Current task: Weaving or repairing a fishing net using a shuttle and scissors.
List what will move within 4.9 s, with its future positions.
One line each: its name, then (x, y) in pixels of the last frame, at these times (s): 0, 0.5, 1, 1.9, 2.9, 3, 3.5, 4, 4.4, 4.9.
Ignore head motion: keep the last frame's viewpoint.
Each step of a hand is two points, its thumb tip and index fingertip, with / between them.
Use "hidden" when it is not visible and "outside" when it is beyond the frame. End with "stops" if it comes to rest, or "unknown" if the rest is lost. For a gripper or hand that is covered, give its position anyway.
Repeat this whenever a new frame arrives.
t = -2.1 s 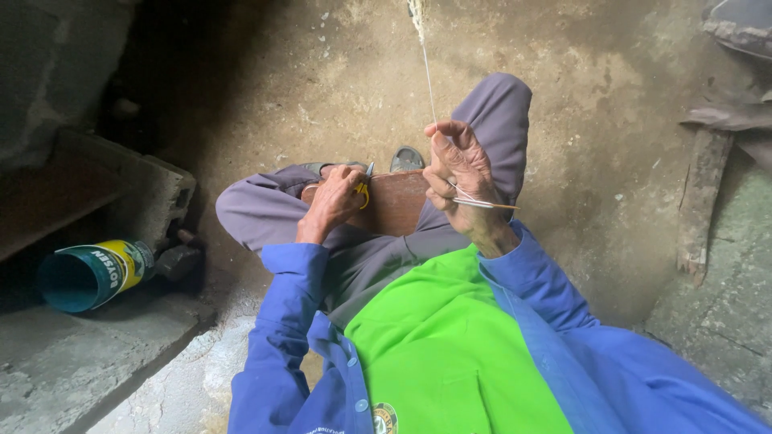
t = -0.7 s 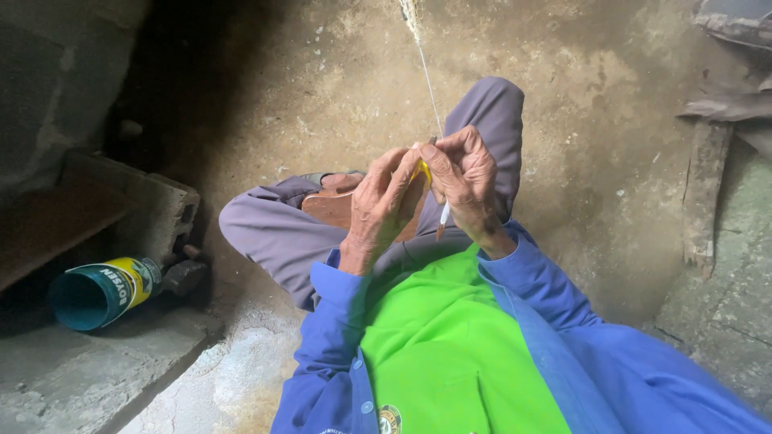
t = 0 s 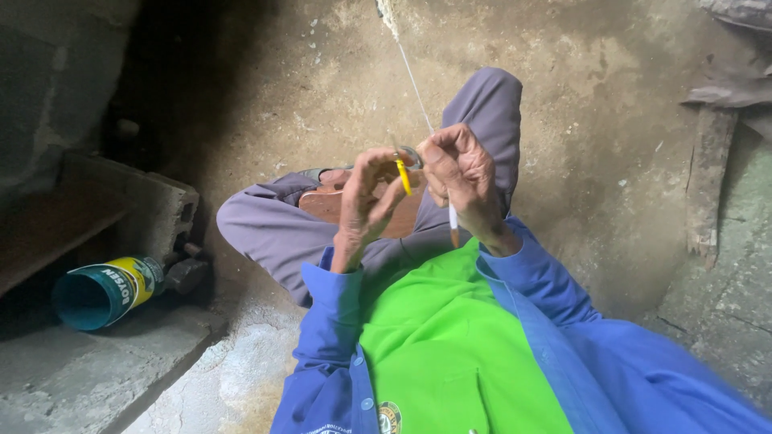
yellow-handled scissors: (404, 169) (410, 127) (404, 118) (386, 135) (384, 145) (384, 145) (383, 145) (387, 146) (388, 145) (391, 141)
netting shuttle with white twine: (454, 221) (471, 210) (464, 219) (463, 232) (473, 227) (472, 227) (468, 225) (464, 227) stops
cream fishing net: (387, 16) (387, 20) (395, 30) (391, 39) stops
left hand: (413, 178)/(403, 152) (424, 147)/(411, 118) (421, 139)/(404, 108) (407, 148)/(384, 128) (368, 151)/(382, 131) (368, 151)/(382, 131) (365, 150)/(378, 130) (370, 150)/(384, 131) (371, 149)/(383, 127) (376, 146)/(386, 125)
right hand: (427, 148)/(428, 146) (440, 149)/(433, 160) (437, 165)/(433, 170) (433, 157)/(423, 131) (431, 162)/(418, 134) (431, 161)/(418, 135) (431, 158)/(417, 130) stops

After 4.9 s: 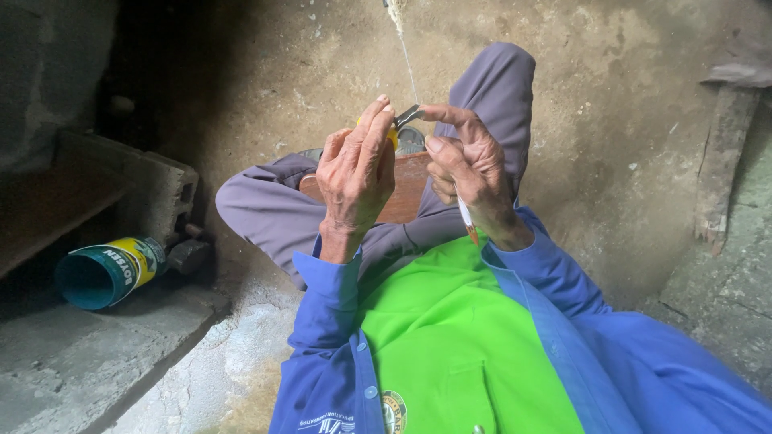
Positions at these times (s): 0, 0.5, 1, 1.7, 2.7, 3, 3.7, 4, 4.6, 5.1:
yellow-handled scissors: (396, 125) (397, 126) (402, 127) (400, 133) (409, 136) (411, 134) (410, 138) (391, 138) (354, 134) (376, 138)
netting shuttle with white twine: (467, 217) (466, 218) (464, 216) (468, 215) (472, 211) (475, 210) (474, 206) (473, 206) (471, 219) (463, 237)
left hand: (379, 131)/(390, 108) (386, 131)/(394, 107) (399, 132)/(397, 105) (395, 139)/(396, 112) (403, 144)/(408, 116) (407, 153)/(413, 124) (409, 158)/(418, 128) (403, 159)/(408, 128) (367, 155)/(358, 128) (390, 147)/(373, 122)
right hand: (435, 143)/(425, 111) (433, 142)/(423, 110) (430, 144)/(422, 110) (437, 140)/(425, 104) (441, 141)/(427, 103) (442, 138)/(432, 100) (444, 139)/(431, 103) (442, 138)/(429, 103) (434, 148)/(426, 111) (427, 174)/(426, 160)

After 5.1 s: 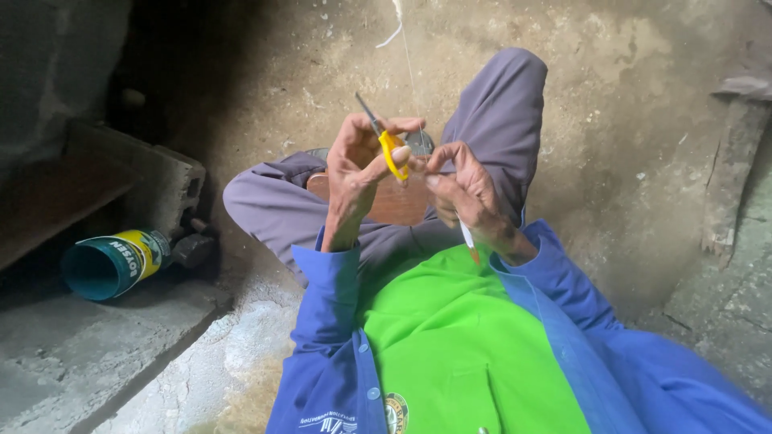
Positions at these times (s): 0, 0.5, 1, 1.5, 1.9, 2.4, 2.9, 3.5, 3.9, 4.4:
yellow-handled scissors: (385, 139) (385, 146) (418, 158) (423, 155) (422, 166) (427, 169) (429, 176) (426, 167) (432, 169) (388, 182)
netting shuttle with white twine: (468, 239) (478, 212) (494, 176) (484, 183) (486, 177) (446, 207) (466, 190) (461, 191) (459, 191) (450, 192)
cream fishing net: (397, 10) (378, 37) (423, 42) (427, 46) (431, 42) (432, 57) (426, 44) (427, 42) (428, 38) (424, 34)
left hand: (399, 147)/(383, 123) (404, 153)/(387, 131) (439, 175)/(422, 147) (444, 175)/(427, 145) (447, 184)/(428, 153) (452, 185)/(435, 155) (450, 192)/(437, 162) (451, 189)/(432, 156) (454, 187)/(439, 154) (417, 196)/(405, 162)
right hand: (434, 175)/(433, 161) (446, 168)/(445, 158) (449, 120)/(438, 85) (444, 135)/(435, 124) (455, 117)/(454, 104) (446, 132)/(441, 121) (443, 126)/(433, 122) (438, 137)/(444, 98) (441, 118)/(436, 104) (442, 114)/(439, 103)

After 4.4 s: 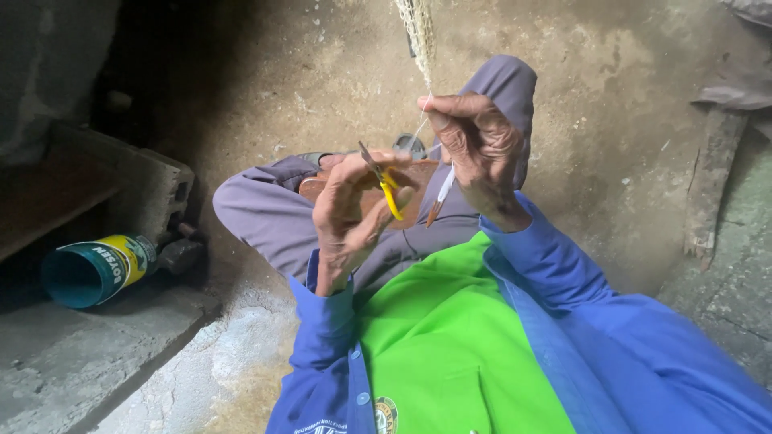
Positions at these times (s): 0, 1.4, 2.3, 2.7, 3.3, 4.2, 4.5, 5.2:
yellow-handled scissors: (382, 180) (416, 151) (414, 134) (414, 135) (415, 136) (412, 143) (370, 153) (401, 117)
netting shuttle with white twine: (444, 190) (433, 190) (425, 190) (423, 187) (425, 190) (426, 193) (436, 191) (448, 201)
left hand: (412, 194)/(399, 160) (423, 166)/(419, 129) (416, 146)/(417, 113) (423, 141)/(422, 109) (423, 142)/(422, 111) (416, 150)/(416, 123) (387, 161)/(380, 142) (429, 131)/(414, 107)
right hand: (435, 113)/(432, 102) (428, 120)/(425, 109) (426, 119)/(424, 108) (427, 117)/(426, 107) (430, 121)/(427, 108) (427, 122)/(421, 108) (437, 118)/(430, 108) (445, 125)/(441, 115)

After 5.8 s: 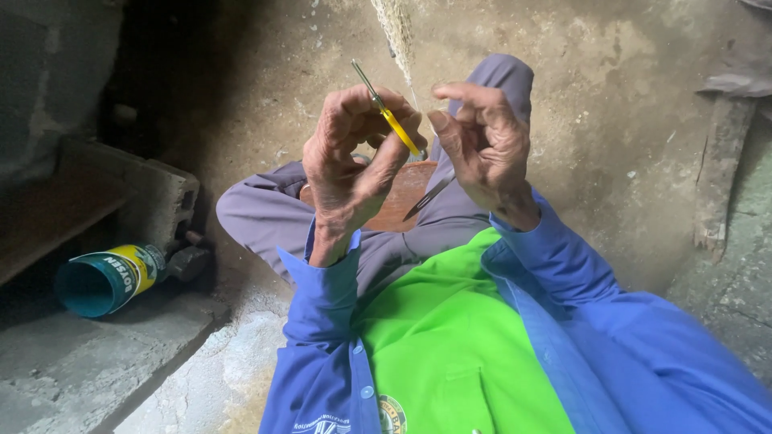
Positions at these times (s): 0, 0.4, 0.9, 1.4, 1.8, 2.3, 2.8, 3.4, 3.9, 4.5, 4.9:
yellow-handled scissors: (386, 112) (393, 112) (400, 104) (415, 146) (424, 159) (427, 145) (429, 147) (431, 140) (431, 136) (431, 140) (430, 143)
netting shuttle with white twine: (429, 197) (421, 171) (425, 159) (431, 199) (417, 226) (424, 212) (429, 203) (427, 202) stops
cream fishing net: (393, 31) (398, 35) (409, 32) (424, 26) (428, 29) (442, 29) (441, 32) (436, 35) stops
left hand: (420, 122)/(399, 102) (420, 133)/(398, 101) (428, 128)/(404, 93) (421, 174)/(413, 139) (425, 188)/(438, 164) (423, 169)/(442, 150) (427, 172)/(443, 150) (430, 161)/(443, 145) (429, 161)/(444, 143) (429, 169)/(443, 146) (427, 172)/(437, 149)
right hand: (439, 108)/(433, 94) (423, 107)/(430, 86) (420, 99)/(421, 93) (442, 107)/(450, 97) (463, 100)/(463, 93) (455, 113)/(473, 103) (444, 129)/(473, 105) (456, 108)/(476, 108) (453, 107)/(473, 106) (455, 110)/(467, 111) (466, 108)/(470, 101)

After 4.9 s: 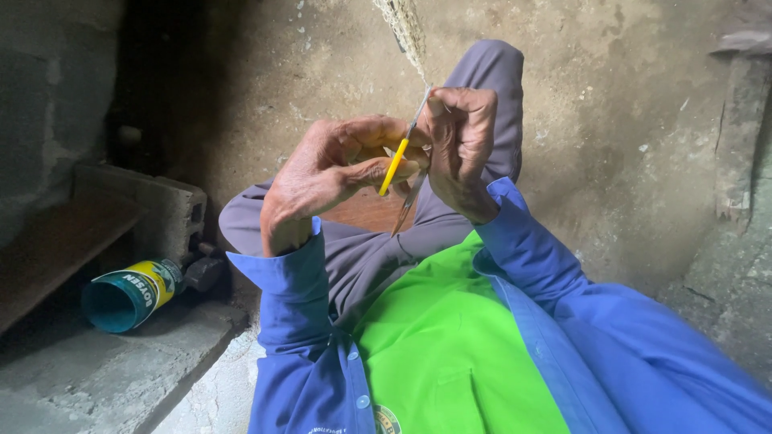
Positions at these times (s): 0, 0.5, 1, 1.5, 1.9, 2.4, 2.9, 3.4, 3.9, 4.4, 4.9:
yellow-handled scissors: (404, 142) (404, 144) (405, 144) (409, 141) (407, 137) (392, 150) (382, 190) (396, 197) (322, 283) stops
netting shuttle with white twine: (409, 200) (410, 198) (406, 198) (404, 201) (407, 197) (417, 187) (431, 176) (438, 161) (434, 168) (446, 143) hidden
cream fishing net: (403, 30) (404, 33) (402, 32) (401, 32) (406, 32) outside outside outside outside outside outside
left hand: (403, 172)/(415, 147) (400, 169)/(420, 144) (395, 168)/(420, 140) (390, 164)/(420, 139) (402, 159)/(418, 131) (393, 174)/(411, 141) (385, 204)/(388, 185) (400, 207)/(395, 192) (424, 144)/(426, 119) (432, 153)/(439, 143) (372, 218)/(381, 209)
right hand: (445, 100)/(449, 92) (443, 101)/(446, 92) (435, 105)/(441, 101) (433, 112)/(440, 105) (437, 109)/(441, 105) (445, 98)/(442, 87) (454, 93)/(454, 83) (449, 77)/(449, 69) (427, 76)/(427, 62) (431, 70)/(427, 57) (425, 50)/(422, 59)

